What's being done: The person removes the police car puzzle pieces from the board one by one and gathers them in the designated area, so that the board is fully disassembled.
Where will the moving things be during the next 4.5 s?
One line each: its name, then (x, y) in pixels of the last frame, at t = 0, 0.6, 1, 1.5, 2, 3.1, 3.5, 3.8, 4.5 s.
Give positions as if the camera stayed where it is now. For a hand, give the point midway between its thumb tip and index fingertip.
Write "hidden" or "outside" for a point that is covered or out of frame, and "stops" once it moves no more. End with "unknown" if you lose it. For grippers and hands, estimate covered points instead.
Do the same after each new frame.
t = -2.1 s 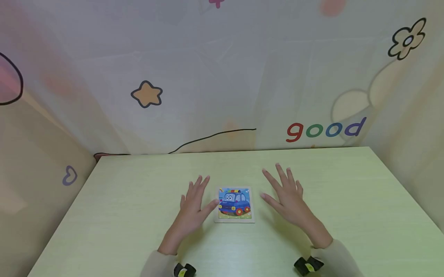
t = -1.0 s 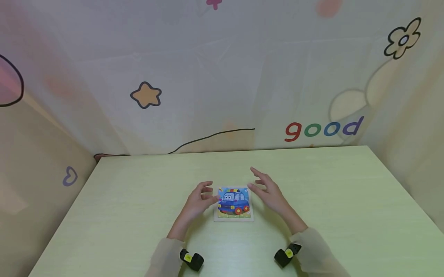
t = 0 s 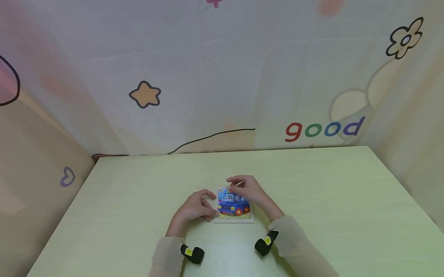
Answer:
light blue corner puzzle piece with yellow mark: (223, 192) (223, 193) (223, 193) (223, 193) (226, 194) (260, 198) stops
right hand: (230, 181) (226, 188) (226, 189) (227, 190) (227, 191) (261, 192) stops

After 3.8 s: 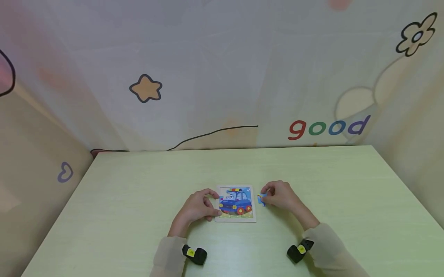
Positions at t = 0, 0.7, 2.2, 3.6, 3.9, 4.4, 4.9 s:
right hand: (261, 192) (261, 193) (233, 188) (233, 188) (233, 188) (234, 188) (243, 183)

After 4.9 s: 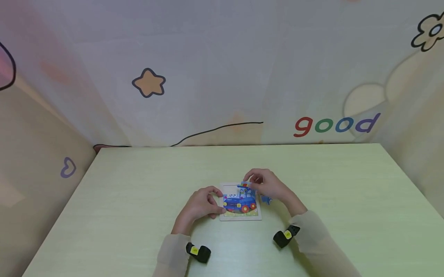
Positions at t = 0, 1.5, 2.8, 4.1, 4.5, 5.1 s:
puzzle piece with police siren lights: (245, 185) (278, 196) stops
right hand: (247, 181) (278, 188) (278, 188) (246, 187) stops

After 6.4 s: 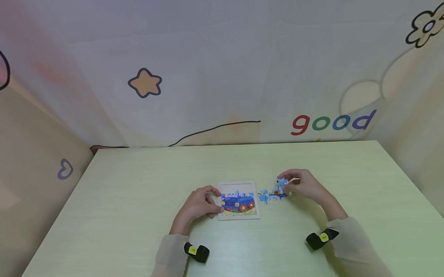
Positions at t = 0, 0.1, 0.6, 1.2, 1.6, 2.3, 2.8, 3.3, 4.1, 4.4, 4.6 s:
light blue sky corner puzzle piece: (282, 185) (287, 187) (293, 192) (293, 195) stops
right hand: (279, 180) (283, 182) (289, 187) (289, 188) (289, 189) (274, 183) (245, 186) (231, 193) stops

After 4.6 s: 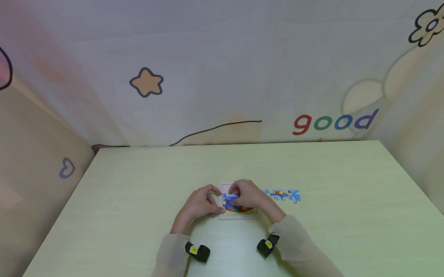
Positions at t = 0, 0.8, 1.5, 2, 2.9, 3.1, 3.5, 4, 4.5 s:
blue puzzle piece with car hood and headlight: (228, 199) (229, 200) (229, 201) (232, 192) (267, 203) (269, 207) stops
right hand: (232, 195) (232, 194) (233, 195) (235, 187) (268, 198) (270, 202) (269, 204) (269, 203) (268, 192)

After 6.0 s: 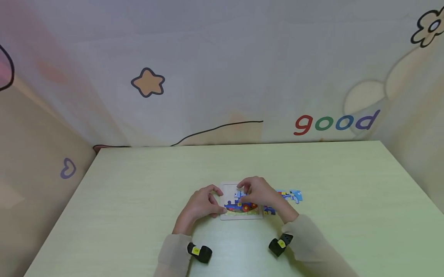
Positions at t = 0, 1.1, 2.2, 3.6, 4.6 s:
blue puzzle piece with car windshield and body: (239, 198) (240, 197) (249, 195) (286, 209) (285, 209)
right hand: (240, 191) (240, 193) (249, 187) (285, 200) (282, 195)

